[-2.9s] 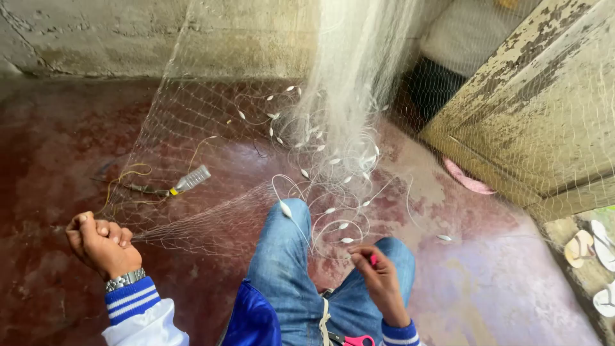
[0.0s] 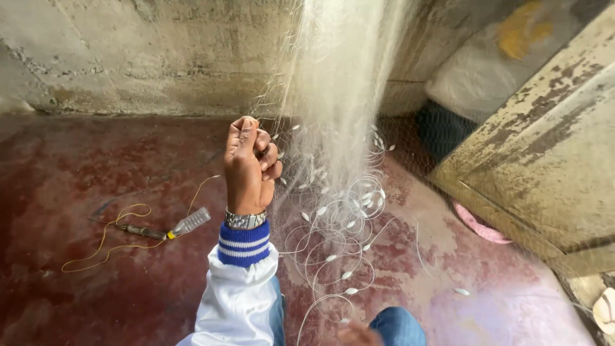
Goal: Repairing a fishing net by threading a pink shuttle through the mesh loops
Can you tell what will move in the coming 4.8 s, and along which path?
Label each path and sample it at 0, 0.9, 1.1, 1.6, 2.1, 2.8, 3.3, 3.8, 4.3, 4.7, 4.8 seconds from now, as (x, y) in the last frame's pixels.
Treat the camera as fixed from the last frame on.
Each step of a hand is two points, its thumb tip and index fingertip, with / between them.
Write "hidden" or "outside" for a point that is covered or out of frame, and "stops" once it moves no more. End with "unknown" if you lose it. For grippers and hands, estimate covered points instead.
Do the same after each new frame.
pink netting shuttle: hidden (339, 196) (335, 168) (357, 195) (494, 260) (492, 286) (490, 288) (433, 289) (452, 288) (466, 288) (467, 286)
white mesh fishing net with floats: (341, 120) (307, 95) (308, 88) (317, 92) (350, 90) (360, 95) (360, 95) (346, 100) (335, 100) stops
left hand: (248, 122)/(254, 128) (191, 124)/(199, 126) (190, 128)/(198, 132) (177, 124)/(181, 130) (212, 117)/(215, 123) (298, 133)/(302, 122) (264, 125)/(259, 117) (364, 154)/(375, 127) (357, 148)/(371, 134) (339, 134)/(349, 133) (337, 134)/(348, 132)

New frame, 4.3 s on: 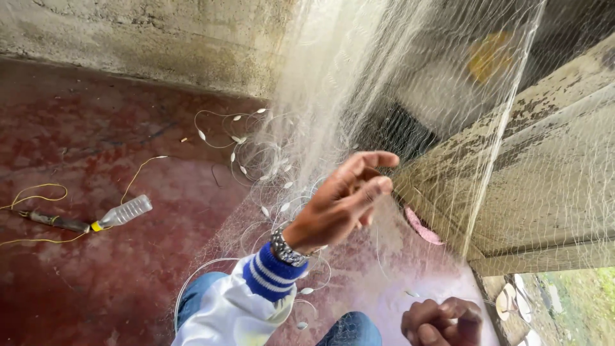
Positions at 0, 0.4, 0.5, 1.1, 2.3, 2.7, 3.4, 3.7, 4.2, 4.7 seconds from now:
pink netting shuttle: (460, 343) (466, 337) (465, 333) (445, 311) (472, 331) (473, 331) (462, 341) (457, 341) stops
left hand: (385, 184)/(396, 166) (364, 163)/(374, 162) (362, 162)/(372, 161) (343, 145)/(349, 149) (363, 176)/(370, 159) (365, 173)/(362, 156) (388, 183)/(395, 164) (394, 188)/(398, 164) (399, 194)/(406, 172) (399, 195)/(403, 155)
right hand: (424, 331)/(443, 316) (438, 316)/(458, 301) (434, 309)/(453, 293) (417, 288)/(433, 277) (440, 304)/(461, 292) (440, 303)/(461, 290) (433, 318)/(453, 301) (428, 318)/(446, 301) (426, 319)/(447, 301) (424, 321)/(443, 303)

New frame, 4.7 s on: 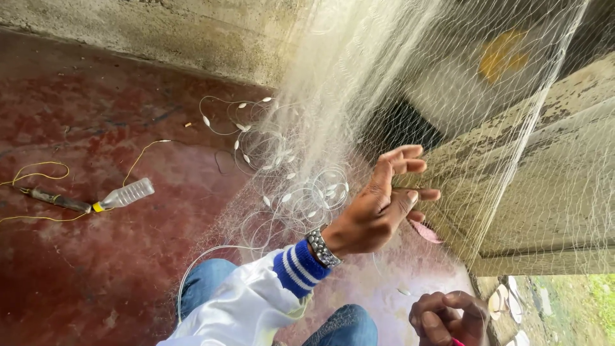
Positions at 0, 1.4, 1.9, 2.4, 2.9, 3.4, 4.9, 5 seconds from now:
pink netting shuttle: (457, 342) (475, 337) (476, 336) (455, 315) (443, 302) (451, 300) (561, 236) (574, 269)
left hand: (413, 193)/(419, 153) (400, 178)/(402, 182) (382, 156)/(384, 163) (354, 141)/(359, 145) (350, 141)/(356, 144) (363, 152)/(369, 163) (402, 194)/(382, 168) (399, 192)/(379, 167)
right hand: (428, 319)/(449, 303) (448, 306)/(465, 295) (446, 306)/(466, 295) (429, 289)/(445, 278) (417, 280)/(433, 268) (424, 277)/(439, 263) (550, 238)/(519, 232) outside/(589, 259)

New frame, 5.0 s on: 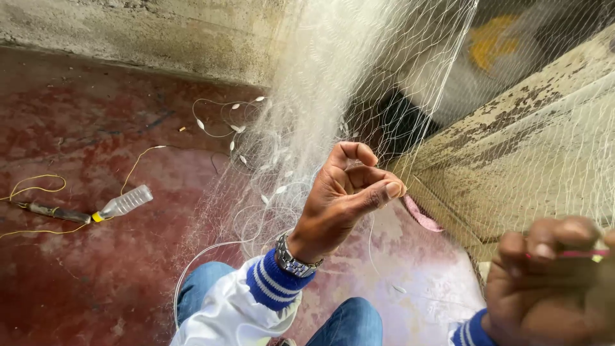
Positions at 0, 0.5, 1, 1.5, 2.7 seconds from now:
pink netting shuttle: (569, 255) (507, 234) (452, 215) (477, 215) (420, 196)
left hand: (392, 187)/(371, 164) (388, 184)/(369, 162) (402, 195)/(396, 192) (392, 187)/(375, 165) (398, 194)/(376, 172)
right hand: (610, 269)/(583, 244) outside (420, 217)/(428, 195) (449, 206)/(444, 206) (433, 203)/(425, 189)

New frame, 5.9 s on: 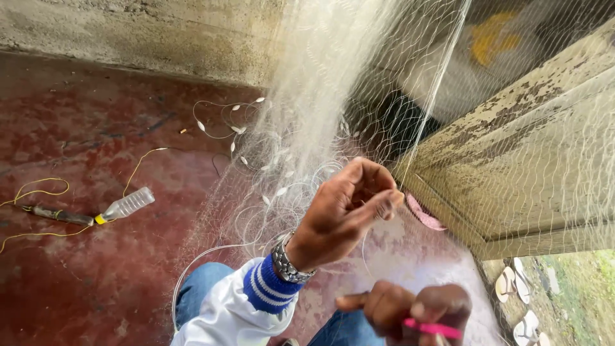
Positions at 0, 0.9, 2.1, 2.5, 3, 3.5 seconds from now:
pink netting shuttle: (431, 328) (393, 205) (559, 325) (416, 182) (403, 166) (301, 292)
white mesh fishing net with floats: (346, 115) (342, 115) (342, 111) (333, 108) (333, 107) (339, 112)
left hand: (397, 199)/(393, 192) (388, 195)/(382, 188) (373, 185)/(380, 166) (346, 169)/(349, 174) (351, 177)/(352, 178) (369, 173)/(361, 179)
right hand: (428, 333)/(417, 324) (388, 206)/(391, 193) (581, 319)/(587, 326) (409, 182)/(406, 169) (401, 169)/(400, 153) (299, 311)/(286, 306)

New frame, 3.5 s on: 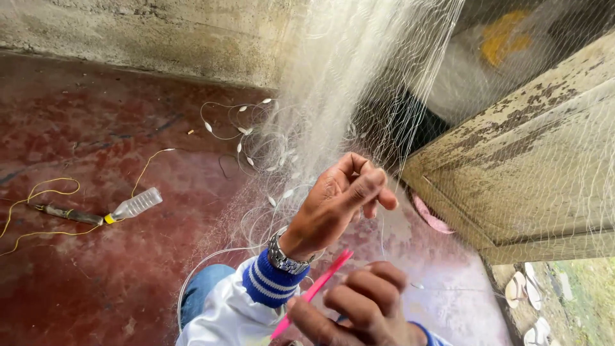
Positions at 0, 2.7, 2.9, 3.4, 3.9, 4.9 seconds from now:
pink netting shuttle: (311, 293) (434, 297) (410, 239) (401, 189) (396, 189) (601, 325)
white mesh fishing net with floats: (351, 115) (364, 95) (364, 96) (390, 102) (395, 105) (390, 103)
left hand: (380, 177)/(371, 182) (380, 177)/(372, 186) (363, 165)/(360, 178) (362, 169)/(355, 184) (363, 169)/(355, 183) (375, 181)/(350, 177)
right hand: (310, 312)/(297, 306) (428, 308)/(409, 299) (429, 241)/(405, 232) (395, 191)/(394, 174) (396, 194)/(397, 177) (596, 337)/(577, 319)

